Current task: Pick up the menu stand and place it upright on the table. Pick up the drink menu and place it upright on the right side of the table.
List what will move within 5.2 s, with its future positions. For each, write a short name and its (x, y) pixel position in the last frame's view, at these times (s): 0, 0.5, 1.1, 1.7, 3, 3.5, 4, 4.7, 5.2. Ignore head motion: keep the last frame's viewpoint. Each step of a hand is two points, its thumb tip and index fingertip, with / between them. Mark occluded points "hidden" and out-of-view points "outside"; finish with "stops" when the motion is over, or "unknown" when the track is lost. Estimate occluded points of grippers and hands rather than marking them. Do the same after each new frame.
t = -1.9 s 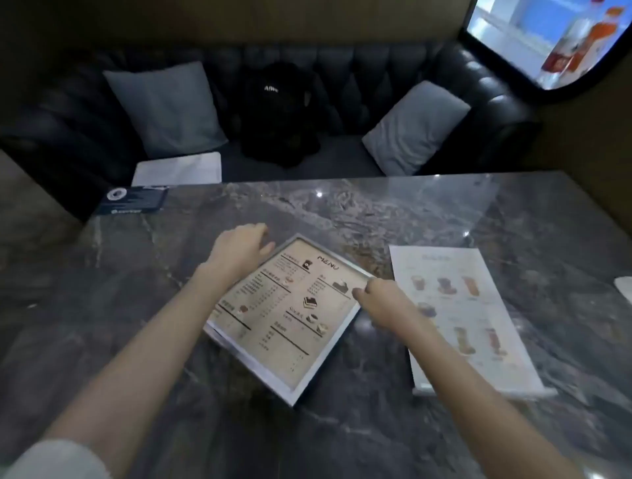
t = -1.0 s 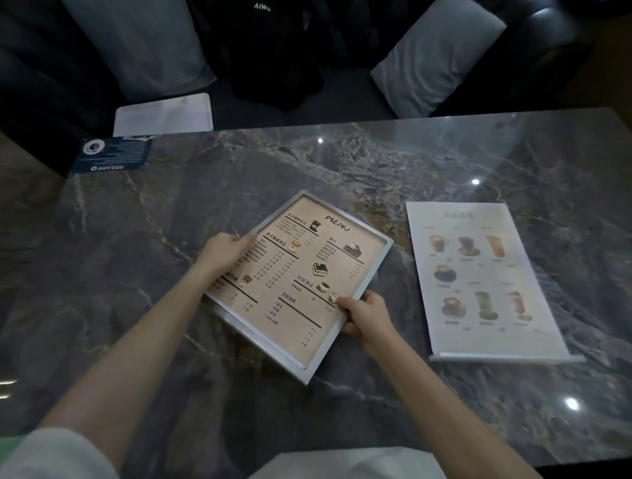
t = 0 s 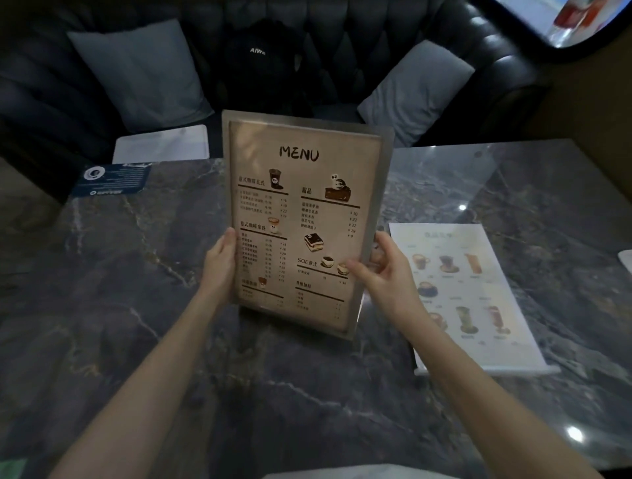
brown menu stand with metal frame: (299, 233) (302, 243) (297, 259) stops
white drink menu stand: (459, 293) (459, 293) (459, 293) (459, 293) (448, 293) (460, 267) (517, 237) outside outside
left hand: (232, 228)/(247, 229) (236, 238)/(253, 238) (237, 246)/(252, 247) (298, 290)/(269, 264) (428, 320)/(405, 311) (447, 288)/(424, 282) (501, 242)/(498, 238) outside outside
right hand: (347, 261)/(353, 237) (345, 281)/(356, 264) (343, 299)/(354, 293) (407, 289)/(405, 286) (513, 332)/(517, 313) (533, 317)/(531, 293) (606, 292)/(617, 281) outside outside

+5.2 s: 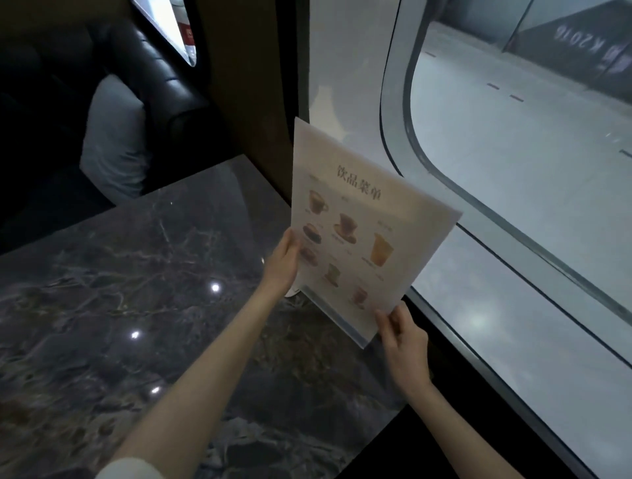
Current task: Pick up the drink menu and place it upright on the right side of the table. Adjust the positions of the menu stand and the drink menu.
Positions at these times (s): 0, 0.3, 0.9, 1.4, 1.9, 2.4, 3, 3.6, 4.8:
white drink menu stand: (340, 253) (350, 257) (349, 260) (350, 260) (364, 269) stops
left hand: (297, 236)/(289, 226) (310, 235)/(302, 225) (314, 242)/(304, 226) (316, 253)/(311, 236) (214, 300)/(206, 286) outside outside outside outside
right hand: (375, 311)/(371, 308) (383, 318)/(383, 320) (378, 323)/(381, 330) (371, 343)/(374, 347) (259, 324)/(267, 328) outside outside outside outside

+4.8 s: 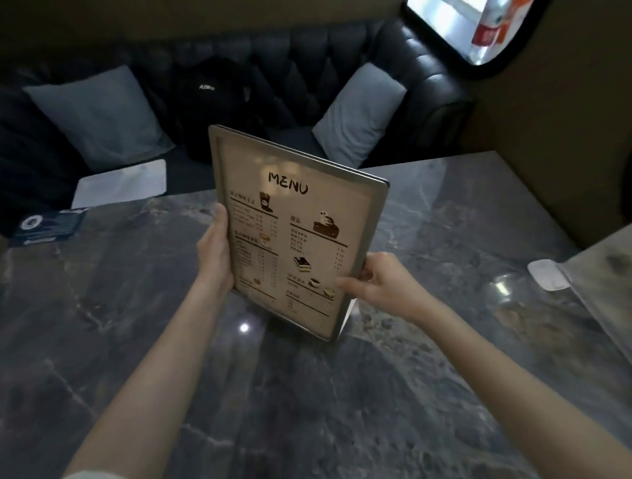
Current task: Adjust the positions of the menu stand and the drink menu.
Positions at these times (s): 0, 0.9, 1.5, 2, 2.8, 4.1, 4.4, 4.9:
brown menu stand with metal frame: (288, 243) (546, 182) (571, 167) (573, 169) (608, 162) (596, 163) (600, 160) (612, 159)
left hand: (225, 203)/(246, 216) (497, 132)/(490, 151) (542, 119)/(534, 137) (540, 125)/(545, 140) (576, 162)/(561, 147) (536, 212)/(521, 223) (539, 211)/(524, 221) (547, 211)/(528, 220)
right hand: (334, 280)/(329, 264) (588, 222)/(588, 215) (593, 207)/(589, 201) (592, 203)/(589, 197) (615, 200)/(607, 202) outside outside outside

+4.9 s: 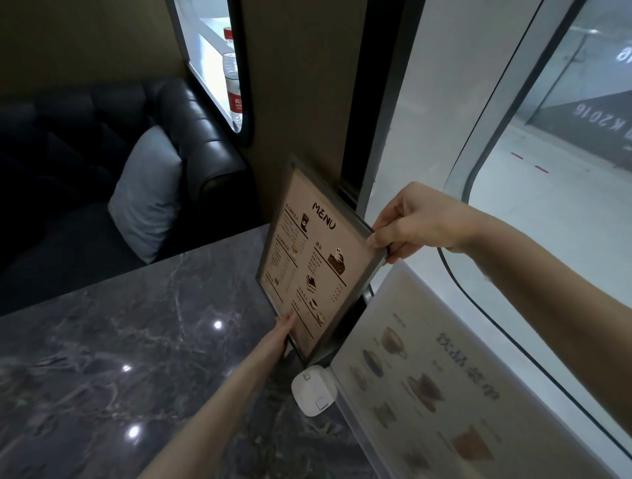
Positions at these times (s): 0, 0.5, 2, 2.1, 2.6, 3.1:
brown menu stand with metal frame: (307, 265) (311, 265) (309, 283) stops
white drink menu stand: (410, 407) (410, 407) (391, 391) (391, 389) (394, 385) (393, 379)
left hand: (295, 313)/(297, 311) (301, 313)/(296, 309) (346, 414)/(332, 377) (345, 414)/(332, 376) (346, 414)/(332, 378) (326, 401)/(316, 374)
right hand: (367, 241)/(368, 247) (368, 240)/(370, 244) (423, 288)/(421, 305) (423, 285)/(419, 300) (422, 284)/(422, 285) (417, 272)/(424, 233)

